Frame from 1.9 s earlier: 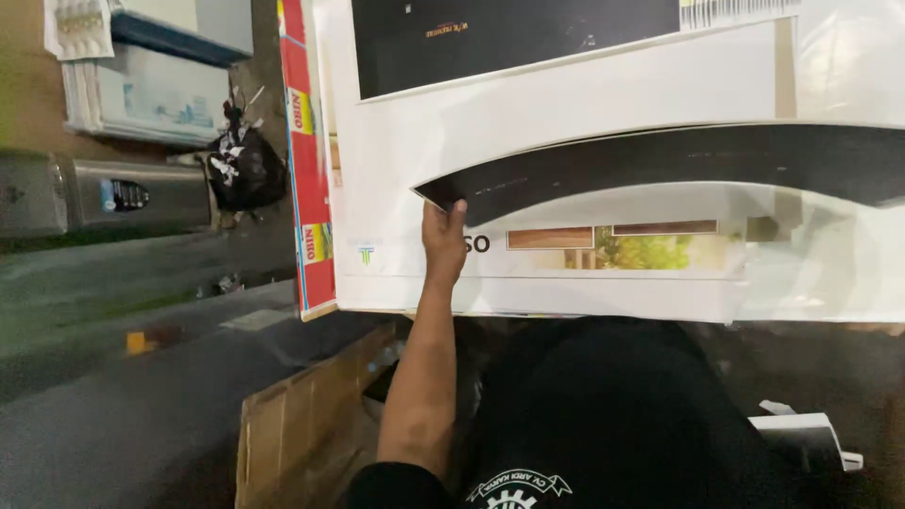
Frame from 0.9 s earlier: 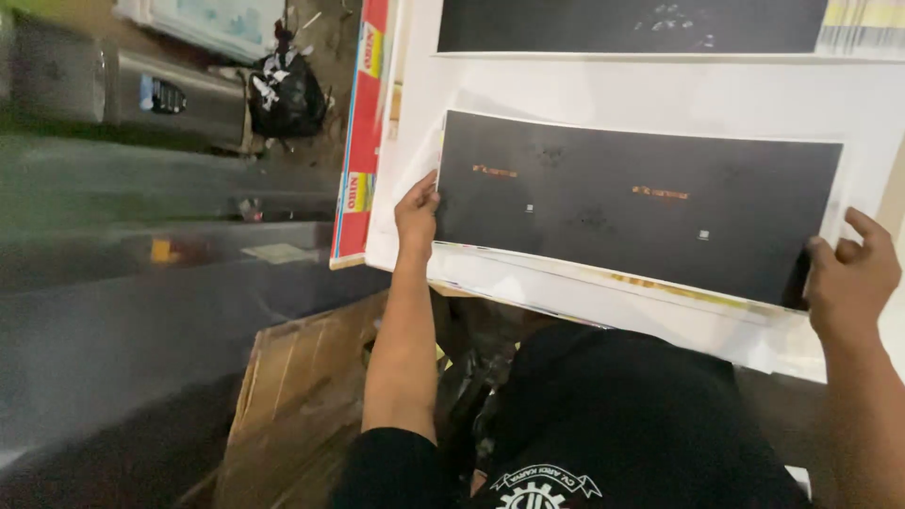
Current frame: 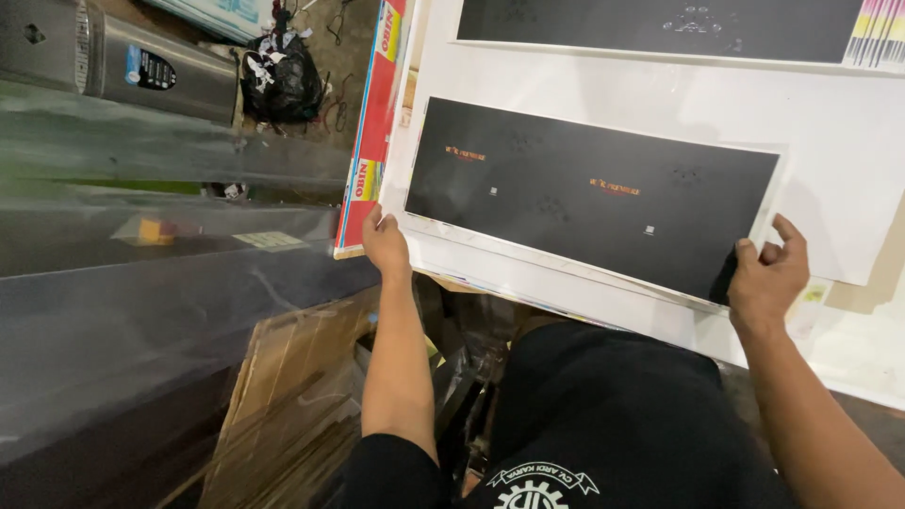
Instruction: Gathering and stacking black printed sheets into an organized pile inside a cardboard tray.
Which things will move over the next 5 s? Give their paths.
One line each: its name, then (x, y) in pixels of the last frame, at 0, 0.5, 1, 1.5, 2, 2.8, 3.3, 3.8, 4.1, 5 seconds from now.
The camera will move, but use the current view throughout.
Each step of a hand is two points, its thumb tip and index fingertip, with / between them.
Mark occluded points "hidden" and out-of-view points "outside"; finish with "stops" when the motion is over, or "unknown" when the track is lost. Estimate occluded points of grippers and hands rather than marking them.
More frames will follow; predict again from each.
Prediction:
neat stack of black printed sheets: (580, 198) (539, 193) (545, 207) (568, 191) (525, 208) stops
left hand: (389, 219)/(380, 207) (399, 242)/(388, 228) (448, 218)/(427, 203) (692, 278)/(685, 265) (727, 99)/(724, 64) (725, 86)/(724, 81) (730, 87)/(727, 68) (728, 91)/(716, 73) (711, 94)/(712, 74) (712, 96)/(710, 78)
right hand: (747, 245)/(778, 218) (695, 240)/(722, 213) (720, 265)/(729, 233) (747, 266)/(747, 242) outside outside (902, 112)/(893, 138) outside outside outside

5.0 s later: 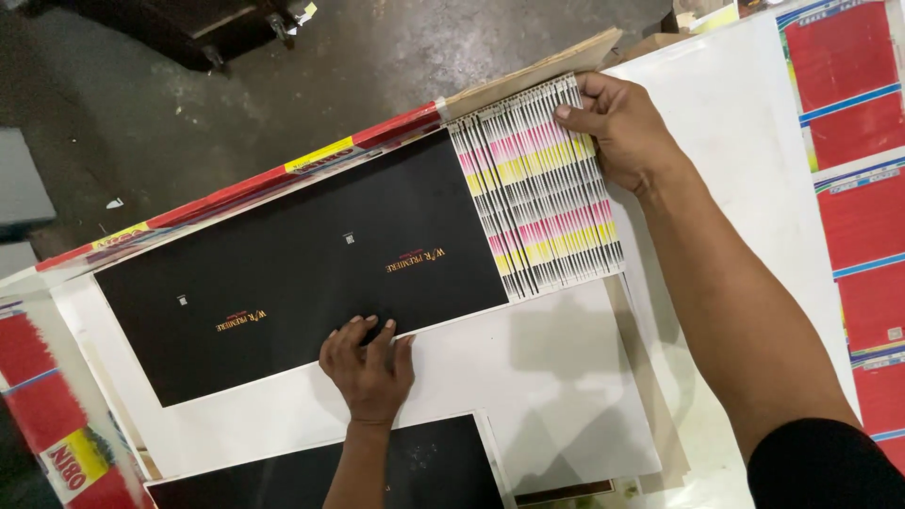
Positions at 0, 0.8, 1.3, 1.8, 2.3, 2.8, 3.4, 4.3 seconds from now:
right hand: (559, 113)/(550, 95) (564, 103)/(549, 95) (564, 99)/(549, 94) (564, 101)/(552, 100) (564, 103)/(547, 96) (560, 103)/(546, 97) (564, 106)/(570, 92) (562, 109)/(553, 95)

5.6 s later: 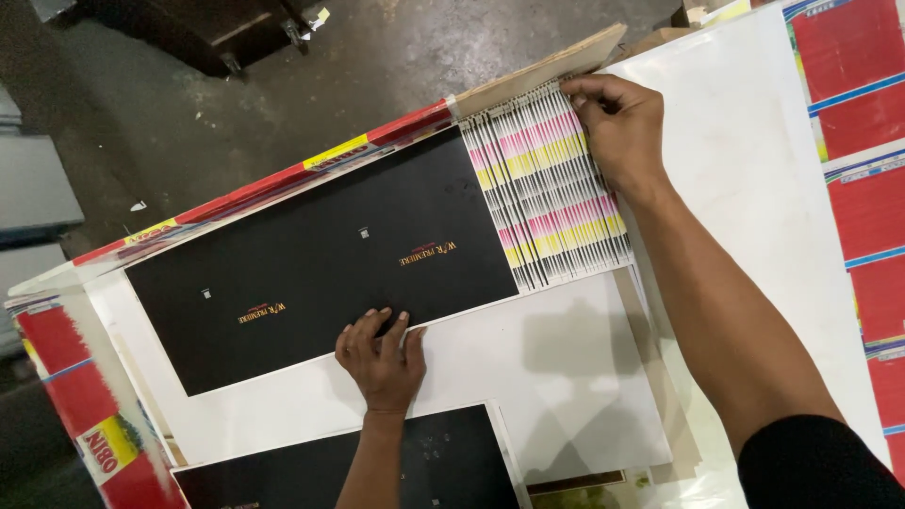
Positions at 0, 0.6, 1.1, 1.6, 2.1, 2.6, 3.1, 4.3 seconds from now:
left hand: (418, 325)/(404, 315) (419, 322)/(406, 314) (424, 327)/(404, 318) (416, 328)/(399, 319) (415, 325)/(399, 313) (413, 327)/(396, 311) (412, 341)/(392, 322) (490, 302)/(488, 293)
right hand: (578, 100)/(565, 84) (590, 102)/(569, 83) (604, 240)/(614, 214) (557, 268)/(590, 249) (517, 315)/(518, 288) (558, 320)/(562, 297) (748, 424)/(803, 408) (745, 399)/(803, 384)

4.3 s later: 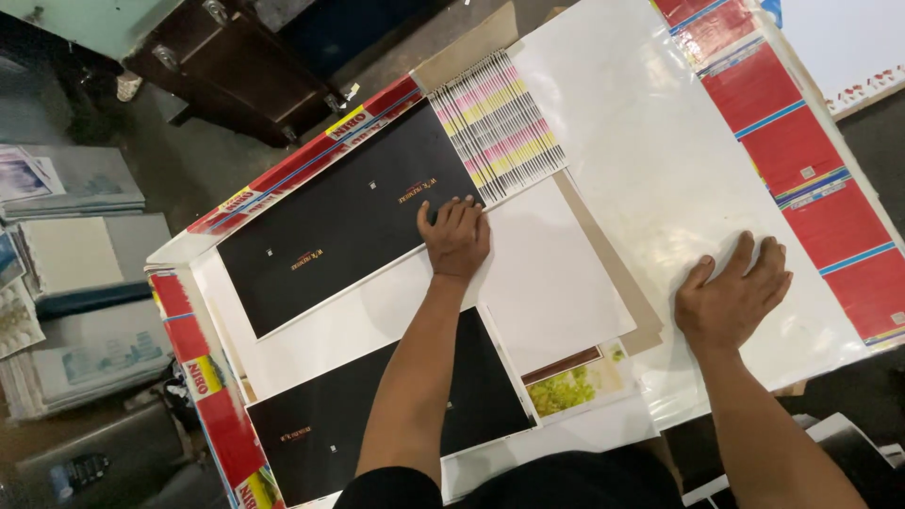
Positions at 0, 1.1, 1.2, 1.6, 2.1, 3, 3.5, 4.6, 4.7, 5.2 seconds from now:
left hand: (481, 214)/(478, 207) (491, 210)/(475, 181) (492, 208)/(462, 182) (490, 208)/(471, 188) (489, 211)/(476, 194) (492, 210)/(476, 195) (491, 209)/(475, 194) (492, 207)/(474, 197) (492, 208)/(474, 195) (494, 206)/(482, 190)

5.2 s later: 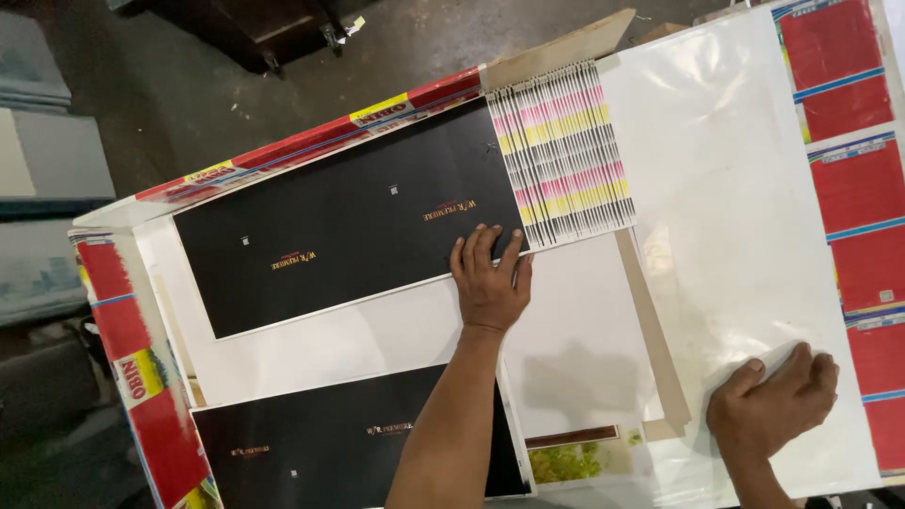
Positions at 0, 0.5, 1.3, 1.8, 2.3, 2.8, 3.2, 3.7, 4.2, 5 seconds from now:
left hand: (529, 254)/(517, 233) (527, 255)/(519, 235) (532, 262)/(522, 238) (532, 260)/(524, 236) (532, 259)/(519, 237) (518, 253)/(491, 230) (370, 275)/(400, 293) (394, 279)/(401, 282) (402, 289)/(405, 285) (395, 284)/(400, 279)
right hand: (755, 367)/(801, 345) (620, 140)/(654, 91) (586, 86)/(577, 74) (578, 91)/(573, 86) (586, 95)/(607, 37) (554, 273)/(608, 239) (551, 259)/(560, 254) (531, 250)/(550, 241) (535, 249)/(540, 243) (523, 249)/(536, 231)

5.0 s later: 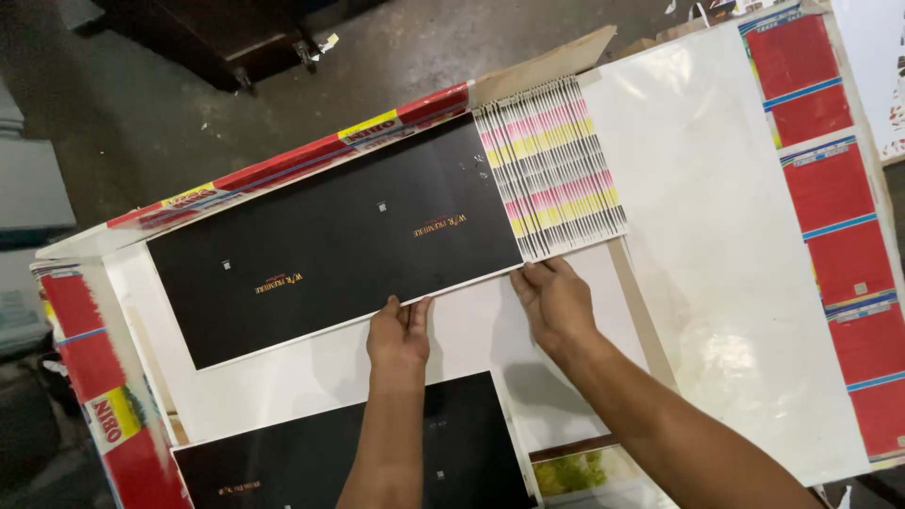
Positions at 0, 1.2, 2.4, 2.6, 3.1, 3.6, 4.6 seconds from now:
left hand: (390, 302)/(395, 297) (383, 312)/(390, 306) (504, 270)/(506, 266) stops
right hand: (526, 265)/(536, 247) (533, 278)/(530, 250) (537, 303)/(529, 277) (544, 262)/(551, 222) (538, 199)/(538, 162) (527, 185)/(522, 168) (536, 172)/(526, 164)

